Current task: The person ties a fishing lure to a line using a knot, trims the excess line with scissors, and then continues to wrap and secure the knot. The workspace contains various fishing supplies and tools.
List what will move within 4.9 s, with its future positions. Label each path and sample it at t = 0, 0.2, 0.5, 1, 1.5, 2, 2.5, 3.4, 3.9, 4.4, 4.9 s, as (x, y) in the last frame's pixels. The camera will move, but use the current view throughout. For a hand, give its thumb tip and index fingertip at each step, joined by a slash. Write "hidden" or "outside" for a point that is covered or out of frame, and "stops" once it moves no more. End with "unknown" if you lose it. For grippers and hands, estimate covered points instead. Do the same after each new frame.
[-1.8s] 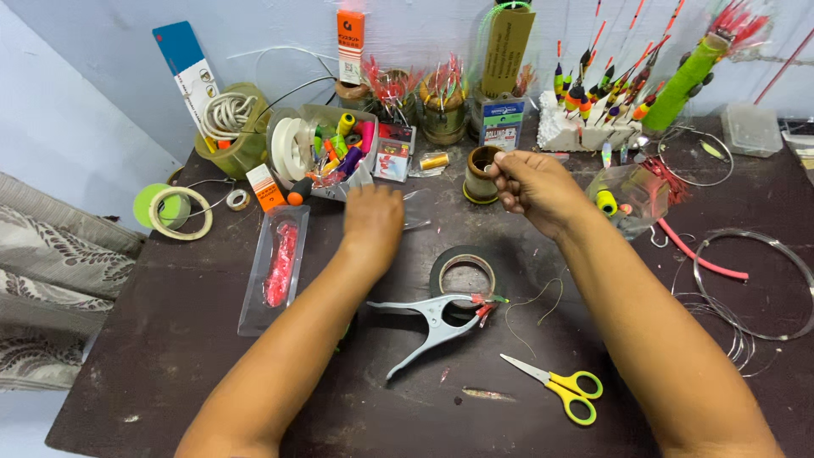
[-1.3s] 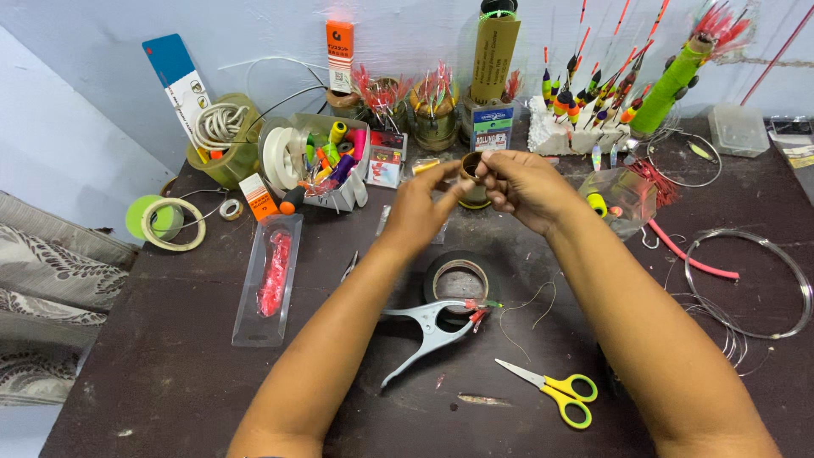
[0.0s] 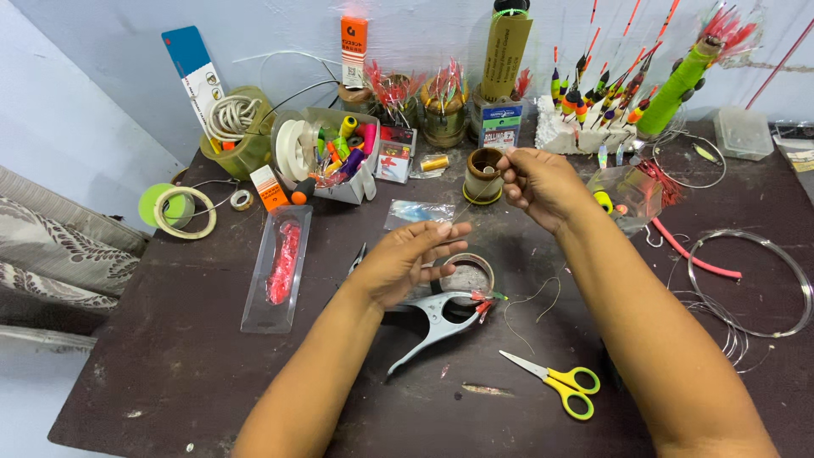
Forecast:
grey spring clamp with red tips: (435, 316) (435, 316) (435, 316) (435, 316) (435, 316) (435, 316) (435, 316) (435, 316) (435, 316) (460, 310) (455, 300)
thin shiny strand of line: (481, 195) (477, 196) (475, 195) (474, 196) (474, 203) (471, 194) (497, 177) (482, 215) (490, 216) (523, 218) (537, 235)
green and yellow tinsel lure: (497, 296) (497, 296) (497, 296) (497, 296) (497, 296) (497, 296) (497, 296) (497, 296) (497, 296) (497, 296) (476, 271)
left hand: (449, 226)/(454, 235) (436, 226)/(443, 236) (425, 219)/(434, 230) (418, 222)/(426, 236) (425, 228)/(432, 234) (440, 166)/(436, 171) (464, 185)/(461, 190) (479, 211)/(472, 216) (454, 222)/(454, 222) (484, 335)/(457, 285) (485, 310)/(455, 278)
right hand: (506, 149)/(501, 163) (506, 152)/(500, 165) (506, 156)/(501, 166) (511, 157)/(506, 170) (510, 169)/(503, 180) (506, 220)/(501, 230) (534, 168)/(532, 173) (490, 220)/(487, 214) (500, 219)/(498, 213) (529, 219)/(530, 211) (545, 239)/(545, 229)

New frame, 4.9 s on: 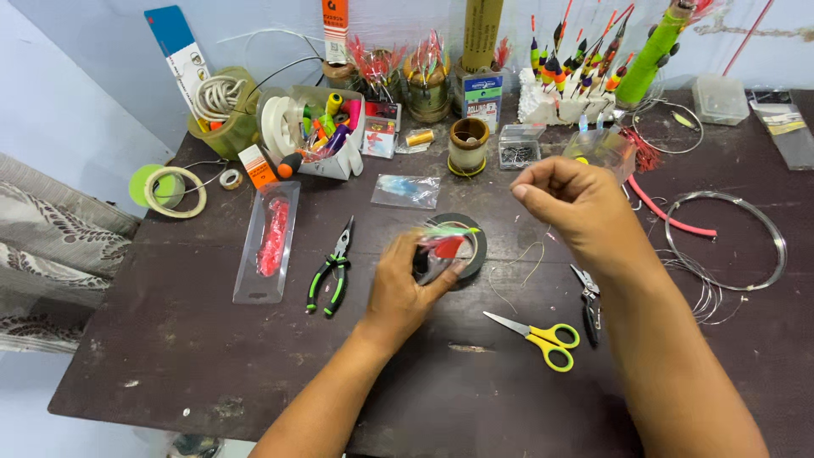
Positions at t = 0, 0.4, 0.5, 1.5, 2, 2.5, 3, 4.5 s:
grey spring clamp with red tips: (435, 258) (423, 264) (423, 266) (430, 264) (425, 265) (425, 271) (427, 274) (385, 283)
thin shiny strand of line: (510, 191) (484, 249) (470, 262) hidden hidden hidden hidden (478, 258)
green and yellow tinsel lure: (455, 232) (437, 240) (439, 242) (440, 245) (440, 246) (441, 251) (443, 246) (465, 264)
left hand: (464, 268)/(436, 239) (459, 268)/(432, 244) (460, 270)/(433, 245) (444, 261)/(444, 222) (451, 261)/(435, 232) (454, 264)/(412, 226) (380, 264)/(363, 211) (454, 267)/(464, 257)
right hand: (518, 194)/(517, 185) (492, 250)/(487, 245) (480, 266)/(473, 264) (466, 287)/(462, 285) (465, 284)/(459, 286) (479, 275)/(477, 276) (457, 312)/(463, 311) (491, 261)/(483, 258)

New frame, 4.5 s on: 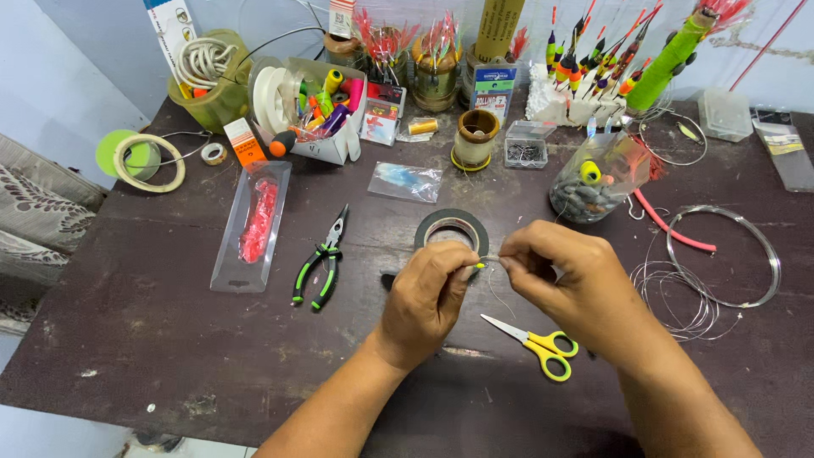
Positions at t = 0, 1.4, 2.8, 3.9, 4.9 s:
thin shiny strand of line: (492, 260) (486, 260) (486, 262) (469, 264) (471, 255)
left hand: (468, 268)/(478, 258) (461, 265)/(473, 248) (457, 263)/(476, 258) (449, 261)/(469, 258) (448, 262)/(466, 257)
right hand: (505, 264)/(498, 260) (499, 266)/(494, 264) (498, 268)/(493, 266) (470, 273)/(468, 264) (477, 249)/(464, 248)

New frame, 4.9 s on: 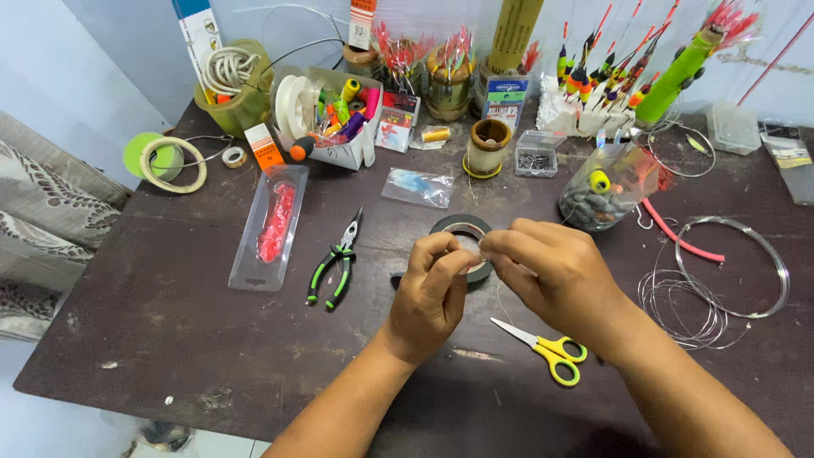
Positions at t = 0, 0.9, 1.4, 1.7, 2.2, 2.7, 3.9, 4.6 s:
thin shiny strand of line: (483, 254) (482, 258) (490, 260) (489, 257) (478, 269) (472, 242) (474, 268) (469, 245)
right hand: (489, 249)/(476, 247) (473, 257)/(469, 249) (476, 288)/(492, 240) (498, 266)/(494, 260) (487, 288)/(477, 286) (481, 238)/(471, 236) (477, 282)/(471, 286) (472, 233)/(464, 231)

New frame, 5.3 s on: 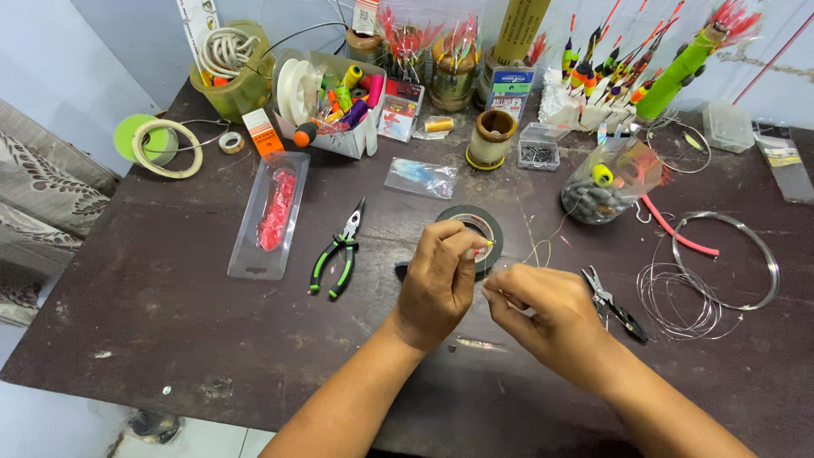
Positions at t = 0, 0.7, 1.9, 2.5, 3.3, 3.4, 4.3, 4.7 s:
thin shiny strand of line: (487, 268) (487, 225) (500, 267) (494, 229) (498, 249) (493, 254) (503, 281) (506, 279)
right hand: (488, 293)/(491, 295) (490, 212)/(485, 206) (509, 283)/(503, 283) (512, 217)/(497, 218) (501, 255)/(491, 247) (501, 263)/(490, 262) (500, 311)/(503, 305) (511, 310)/(516, 307)

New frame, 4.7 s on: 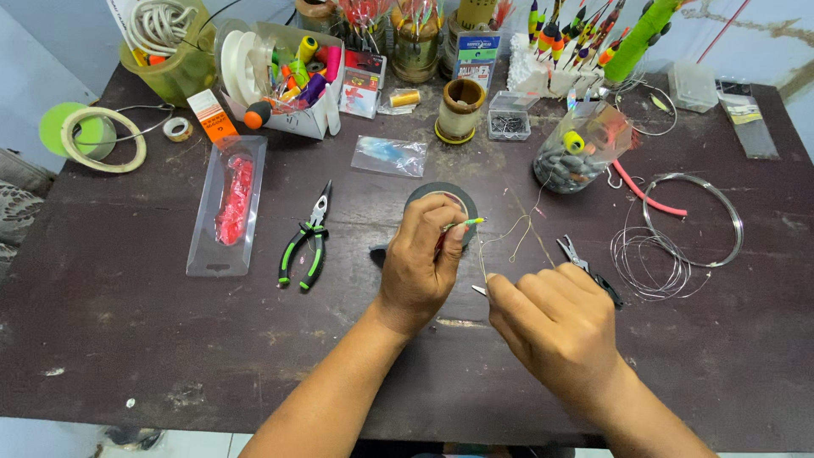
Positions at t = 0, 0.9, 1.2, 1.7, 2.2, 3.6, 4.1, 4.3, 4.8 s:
thin shiny strand of line: (482, 257) (475, 197) (476, 187) (473, 198) (473, 231) (497, 256) (501, 209) (491, 189) (476, 194)
right hand: (489, 289)/(494, 286) (494, 171)/(495, 188) (487, 153)/(495, 166) (475, 170)/(467, 167) (479, 253)/(464, 244) (519, 289)/(511, 280) (528, 213)/(518, 208) (510, 173)/(508, 170) (480, 167)/(478, 170)

